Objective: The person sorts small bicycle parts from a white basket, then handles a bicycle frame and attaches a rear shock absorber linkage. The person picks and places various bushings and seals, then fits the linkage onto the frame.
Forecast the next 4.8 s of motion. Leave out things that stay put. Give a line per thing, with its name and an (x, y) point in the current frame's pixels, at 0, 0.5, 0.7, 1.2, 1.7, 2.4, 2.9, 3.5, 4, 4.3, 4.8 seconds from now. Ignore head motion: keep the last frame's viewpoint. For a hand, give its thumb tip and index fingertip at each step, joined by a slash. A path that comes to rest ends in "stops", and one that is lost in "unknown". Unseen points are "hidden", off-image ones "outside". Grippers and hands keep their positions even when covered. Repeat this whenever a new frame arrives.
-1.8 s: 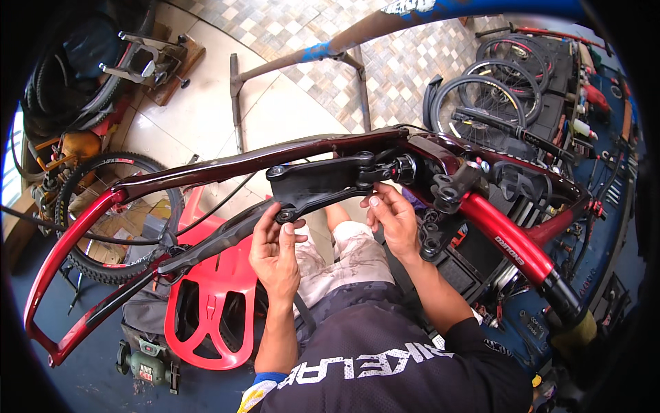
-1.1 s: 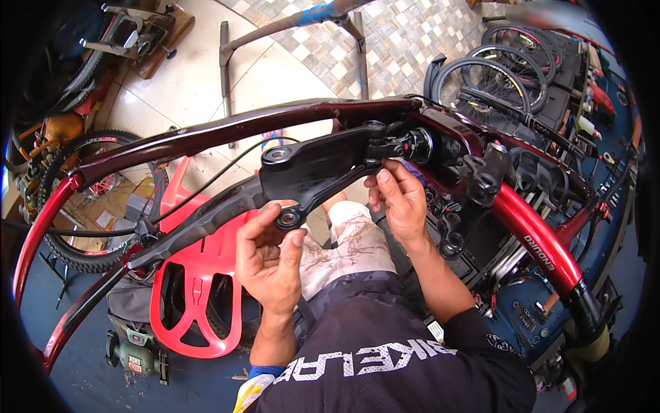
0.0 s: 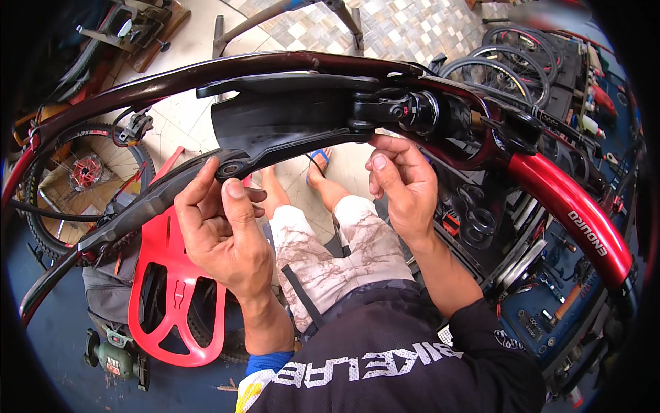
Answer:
black rear shock linkage: (294, 119) (294, 113) (293, 118) (294, 130) (293, 138) (289, 125) (290, 118) (292, 125) (294, 131) (287, 121) (287, 116)
left hand: (230, 182)/(216, 163) (230, 176)/(214, 160) (232, 179)/(214, 162) (232, 192)/(214, 175) (229, 196)/(212, 176) (231, 186)/(211, 169) (237, 181)/(213, 165) (237, 190)/(213, 174) (241, 196)/(214, 180) (239, 185)/(211, 169) (240, 179)/(211, 163)
right hand: (377, 157)/(371, 142) (376, 165)/(372, 144) (374, 162)/(373, 145) (369, 163)/(373, 152) (362, 170)/(363, 161) (355, 185)/(349, 170) (336, 200)/(341, 175) (363, 159)/(380, 121) (360, 158)/(374, 123) (359, 150)/(373, 125) (359, 146)/(372, 123)

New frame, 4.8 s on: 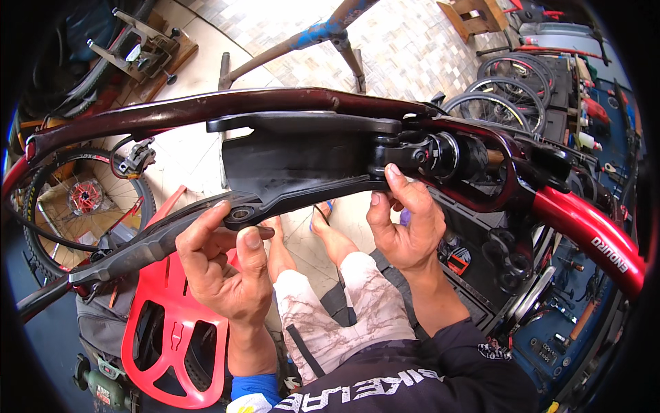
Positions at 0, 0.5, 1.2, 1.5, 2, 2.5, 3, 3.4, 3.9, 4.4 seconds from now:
black rear shock linkage: (302, 160) (307, 150) (312, 166) (313, 169) (307, 174) (308, 158) (307, 160) (304, 169) (306, 187) (304, 197)
left hand: (250, 229)/(218, 209) (261, 229)/(223, 206) (256, 232)/(231, 212) (250, 232)/(230, 214) (249, 232)/(225, 216) (243, 219)/(226, 201) (243, 219)/(225, 201) (244, 229)/(224, 214) (243, 243)/(218, 232) (244, 248)/(215, 238)
right hand: (376, 193)/(392, 168) (384, 191)/(403, 166) (351, 204)/(396, 171) (346, 205)/(390, 174) (344, 210)/(388, 176) (362, 215)/(398, 174) (357, 220)/(397, 175) (355, 215)/(393, 179) (354, 212)/(392, 188) (354, 224)/(383, 207)

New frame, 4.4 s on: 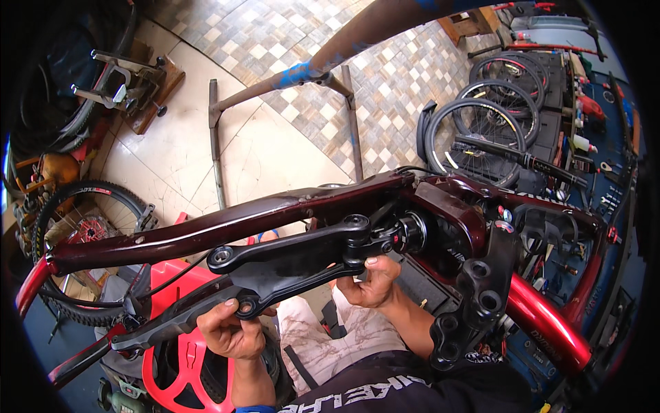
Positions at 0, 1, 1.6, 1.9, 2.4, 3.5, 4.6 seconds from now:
black rear shock linkage: (292, 262) (294, 273) (287, 246) (285, 246) (285, 243) (290, 258) (292, 249)
left hand: (248, 310)/(225, 305) (248, 315)/(225, 313) (240, 300)/(219, 296) (240, 297)/(220, 291) (239, 307)/(217, 290) (240, 260)/(211, 252) (237, 248)/(219, 241)
right hand: (338, 272)/(360, 264) (365, 280)/(331, 260) (337, 257)/(364, 247) (333, 255)/(367, 244) (332, 264)/(367, 245) (346, 279)/(366, 264) (347, 260)/(354, 259)

